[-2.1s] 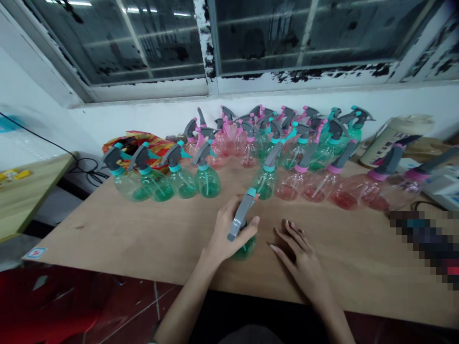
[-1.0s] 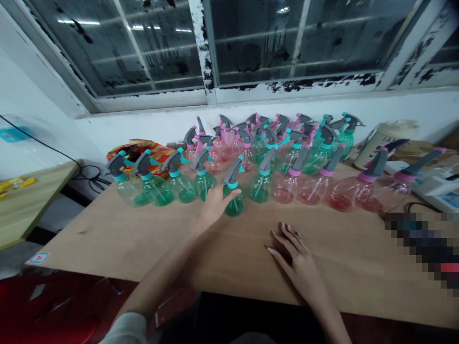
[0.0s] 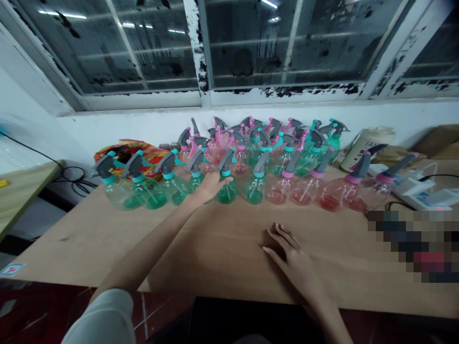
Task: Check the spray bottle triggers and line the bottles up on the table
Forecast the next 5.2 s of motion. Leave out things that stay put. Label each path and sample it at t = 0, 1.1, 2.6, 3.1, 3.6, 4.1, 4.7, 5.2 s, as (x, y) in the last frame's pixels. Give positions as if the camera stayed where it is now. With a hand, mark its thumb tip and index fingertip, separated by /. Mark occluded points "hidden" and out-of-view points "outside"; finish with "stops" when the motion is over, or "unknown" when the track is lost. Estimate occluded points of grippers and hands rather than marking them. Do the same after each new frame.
green spray bottle: (256, 183) (255, 184) (244, 254) (244, 244) (242, 240) (240, 237) stops
left hand: (232, 178)/(228, 176) (217, 233)/(213, 211) (248, 239)/(259, 222) (246, 232)/(254, 214) unknown
right hand: (267, 249)/(267, 232) (251, 186)/(266, 176) (286, 243)/(292, 232) (280, 252)/(288, 233) stops

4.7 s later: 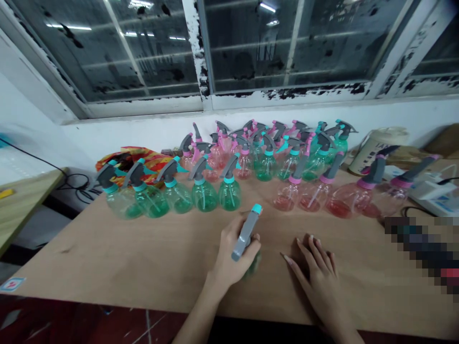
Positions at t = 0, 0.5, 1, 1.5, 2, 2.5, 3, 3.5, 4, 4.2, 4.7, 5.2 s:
green spray bottle: (249, 252) (250, 253) (250, 260) (255, 259) (258, 252) (257, 251) (258, 252) (258, 253) (258, 255) (260, 253) (268, 251) (265, 218)
left hand: (255, 237)/(259, 218) (258, 239)/(263, 220) (260, 244)/(265, 240) (261, 242)/(267, 227) (263, 236)/(269, 218) (264, 230)/(266, 226) (262, 234)/(268, 221) (267, 232)/(270, 220) (267, 234)/(271, 228) (267, 233)/(272, 218) (289, 243)/(270, 208) (228, 246)/(211, 217)
right hand: (290, 265)/(298, 242) (290, 265)/(298, 243) (290, 265)/(298, 243) (290, 264)/(298, 242) (290, 264)/(297, 242) (291, 264)/(297, 242) (291, 264)/(297, 242) (291, 264)/(297, 242) (291, 264)/(297, 242) (294, 264)/(294, 244) (260, 271)/(270, 239) (266, 232)/(278, 211)

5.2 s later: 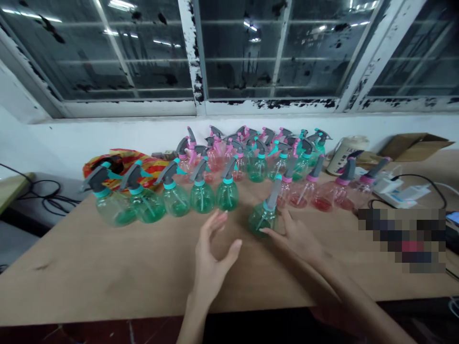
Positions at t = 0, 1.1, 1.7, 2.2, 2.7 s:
green spray bottle: (264, 215) (252, 189) stops
pink spray bottle: (284, 189) (284, 189) (284, 189) (284, 191) (272, 230)
left hand: (236, 241)/(218, 214) (217, 238)/(216, 231) (240, 244)/(236, 236) (248, 246)/(242, 238) (263, 240)/(253, 217)
right hand: (266, 227)/(274, 208) (249, 198)/(261, 182) (292, 193)/(300, 186) (280, 195)/(290, 186) (268, 239)/(275, 223)

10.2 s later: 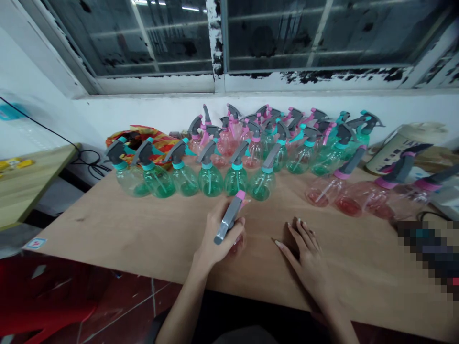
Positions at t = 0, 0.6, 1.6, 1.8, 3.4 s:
pink spray bottle: (234, 236) (251, 239) (293, 191) (294, 187) (291, 182)
pink spray bottle: (328, 187) (328, 187) (328, 187) (328, 187) (327, 211)
left hand: (240, 219)/(243, 206) (269, 224)/(264, 204) (257, 241)/(250, 219) (254, 241)/(249, 223) (280, 236)/(278, 220)
right hand: (280, 247)/(288, 224) (258, 261)/(266, 227) (289, 199)/(302, 185) (289, 193)/(303, 183) (323, 213)/(339, 207)

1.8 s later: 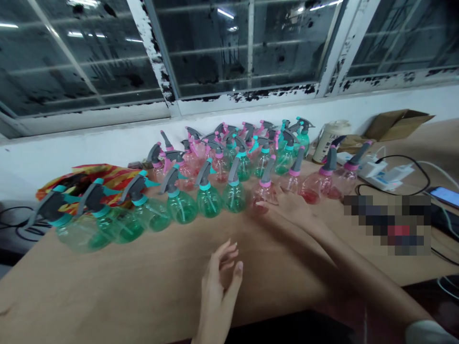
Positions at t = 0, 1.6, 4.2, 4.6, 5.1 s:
pink spray bottle: (291, 183) (295, 209) (222, 259) stops
left hand: (237, 263)/(229, 244) (259, 249)/(255, 233) (226, 233)/(228, 230) (227, 230)/(228, 224) (227, 233)/(226, 220)
right hand: (260, 201)/(270, 188) (291, 213)/(302, 203) (270, 254)/(272, 232) stops

